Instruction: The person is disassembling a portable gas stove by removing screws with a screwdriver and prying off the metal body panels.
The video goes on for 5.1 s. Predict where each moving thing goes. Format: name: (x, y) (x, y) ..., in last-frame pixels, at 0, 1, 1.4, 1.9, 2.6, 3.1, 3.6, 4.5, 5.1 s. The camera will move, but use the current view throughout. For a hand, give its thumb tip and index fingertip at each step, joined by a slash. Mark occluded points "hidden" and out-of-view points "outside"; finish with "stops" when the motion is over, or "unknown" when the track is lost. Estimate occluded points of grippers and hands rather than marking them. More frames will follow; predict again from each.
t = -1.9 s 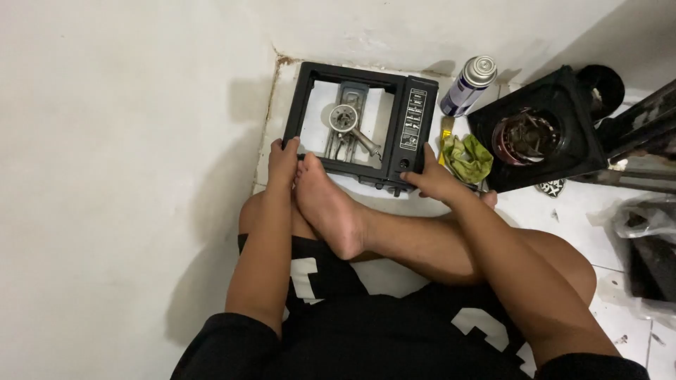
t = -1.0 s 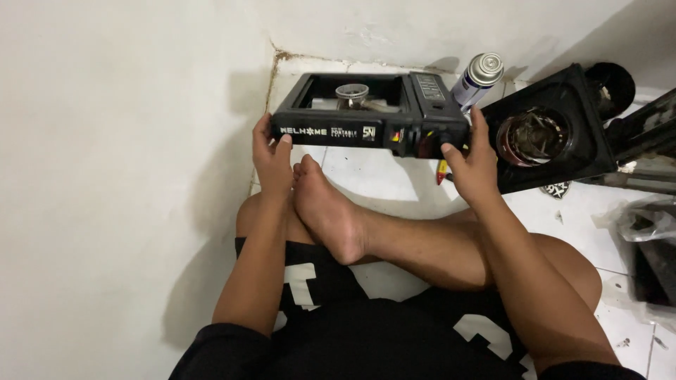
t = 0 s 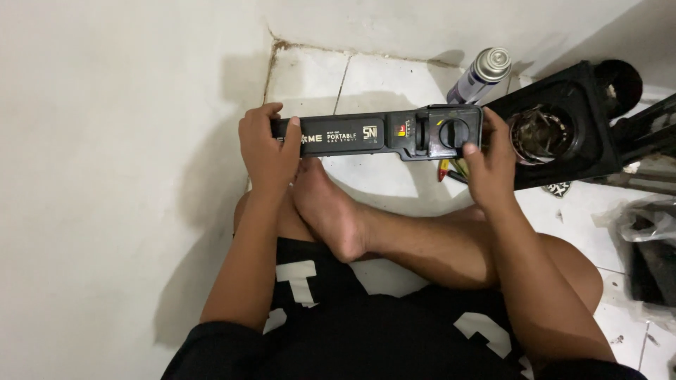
black portable gas stove body: (375, 134) (373, 131) (371, 126) (379, 131) (400, 124) (395, 113) (404, 123) (413, 97) (402, 90)
left hand: (298, 118)/(282, 106) (245, 101)/(261, 101) (255, 83)/(260, 85) (273, 82)/(276, 82) (281, 112)/(292, 116) (233, 88)/(240, 86) (453, 131)/(492, 71) (349, 150)/(315, 77) (348, 161)/(309, 108)
right hand: (464, 145)/(484, 108) (477, 125)/(465, 129) (456, 137)/(446, 138) (441, 150)/(452, 138) (334, 198)/(345, 90) (325, 172)/(305, 98) (318, 154)/(314, 87) (454, 180)/(466, 173) (450, 185)/(454, 183)

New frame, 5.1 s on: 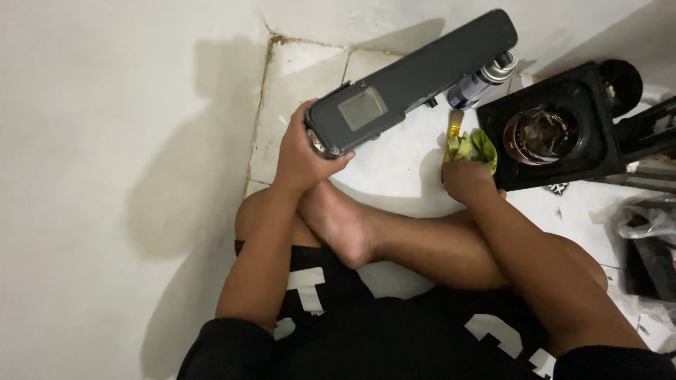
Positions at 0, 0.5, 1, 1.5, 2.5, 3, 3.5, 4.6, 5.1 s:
black portable gas stove body: (410, 84) (414, 91) (422, 99) (421, 101) (423, 102) (414, 106) (417, 106) (406, 111) (405, 111)
black-handled screwdriver: hidden (455, 176) (470, 130) (420, 117) (424, 118) (395, 101) (406, 98) (388, 99) (391, 100)
left hand: (354, 156)/(315, 102) (353, 160)/(319, 106) (345, 165)/(328, 111) (349, 163)/(327, 116) (347, 169)/(330, 116) stops
right hand: (450, 181)/(453, 179) (455, 166)/(461, 163) (510, 146)/(528, 131) (443, 128)/(460, 108) (450, 127)/(463, 113) (411, 98)/(432, 85) (433, 93)/(451, 76) (411, 106)/(399, 89) (415, 95)/(407, 53)

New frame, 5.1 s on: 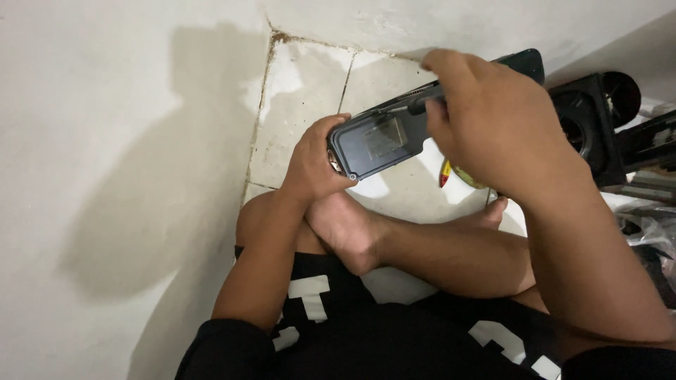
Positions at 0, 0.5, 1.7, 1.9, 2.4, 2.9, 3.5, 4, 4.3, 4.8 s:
black portable gas stove body: (420, 116) (428, 107) (424, 105) (429, 103) (431, 101) (425, 106) (438, 105) (442, 105) (441, 105) (432, 104)
black-handled screwdriver: (418, 106) (420, 112) (428, 110) (427, 119) (426, 123) (425, 111) (395, 102) (383, 108) (382, 107) (431, 122)
right hand: (441, 101)/(436, 58) (393, 115)/(422, 76) (438, 116)/(442, 94) (427, 129)/(442, 110) (425, 132)/(431, 116) (430, 128)/(424, 96) (393, 113)/(401, 102) (390, 117)/(393, 104) (387, 115)/(390, 103) (428, 129)/(417, 122)

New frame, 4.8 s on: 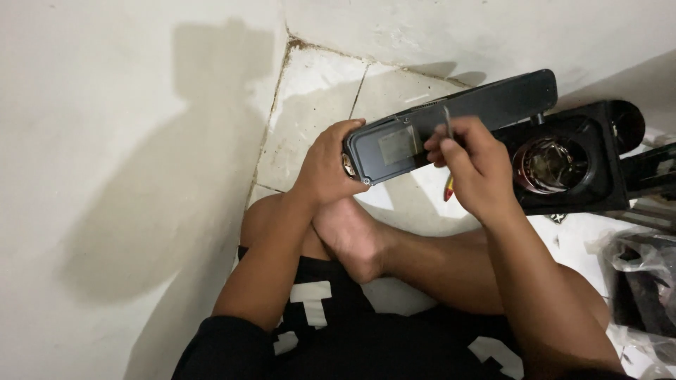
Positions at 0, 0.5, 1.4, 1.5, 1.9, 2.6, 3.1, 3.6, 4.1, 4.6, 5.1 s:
black portable gas stove body: (449, 118) (442, 120) (420, 108) stops
black-handled screwdriver: (450, 135) (484, 190) (458, 194) (458, 194) (454, 196) (444, 202) stops
left hand: (367, 179)/(358, 125) (365, 178)/(353, 124) (357, 156)/(326, 91) (357, 156)/(325, 92) (370, 174)/(346, 134) (429, 195)/(434, 182) (424, 190)/(425, 178) (433, 195)/(439, 191) stops
right hand: (447, 142)/(436, 134) (486, 189)/(473, 185) (453, 194)/(448, 192) (452, 195)/(447, 192) (447, 201)/(445, 187) (436, 209)/(438, 186) (428, 214)/(434, 192) (431, 210)/(440, 210) (429, 210)/(438, 213) (432, 213)/(434, 212) (429, 216)/(438, 225)

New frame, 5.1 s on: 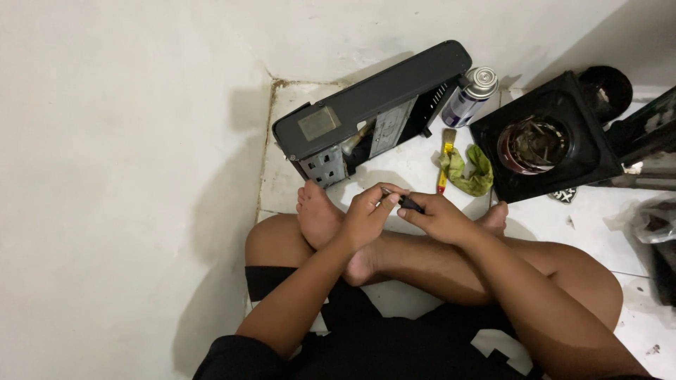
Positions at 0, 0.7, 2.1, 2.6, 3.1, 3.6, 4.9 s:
left hand: (396, 193)/(405, 190) (387, 193)/(399, 194) (405, 205)/(405, 191) (395, 197)/(396, 183) (402, 202)/(399, 183) (406, 205)/(402, 184) (412, 216)/(406, 187)

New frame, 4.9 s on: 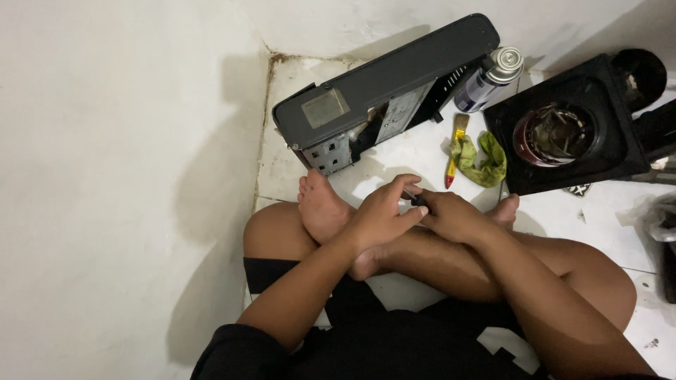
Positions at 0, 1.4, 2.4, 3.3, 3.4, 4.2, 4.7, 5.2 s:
black-handled screwdriver: (417, 201) (425, 199) (415, 200) (418, 215) (419, 216) (460, 203) (488, 193) (488, 193)
left hand: (423, 213)/(417, 181) (421, 214)/(414, 179) (419, 207)/(419, 187) (414, 200)/(424, 187) (412, 201)/(425, 188) (419, 209)/(429, 192) (416, 210)/(427, 194) (415, 210)/(425, 196)
right hand: (417, 211)/(420, 208) (418, 205)/(419, 205) (416, 210)/(418, 207) (411, 222)/(412, 216) (410, 221)/(412, 212) (477, 68)/(506, 27) (466, 65)/(486, 37) (465, 50)/(482, 4)

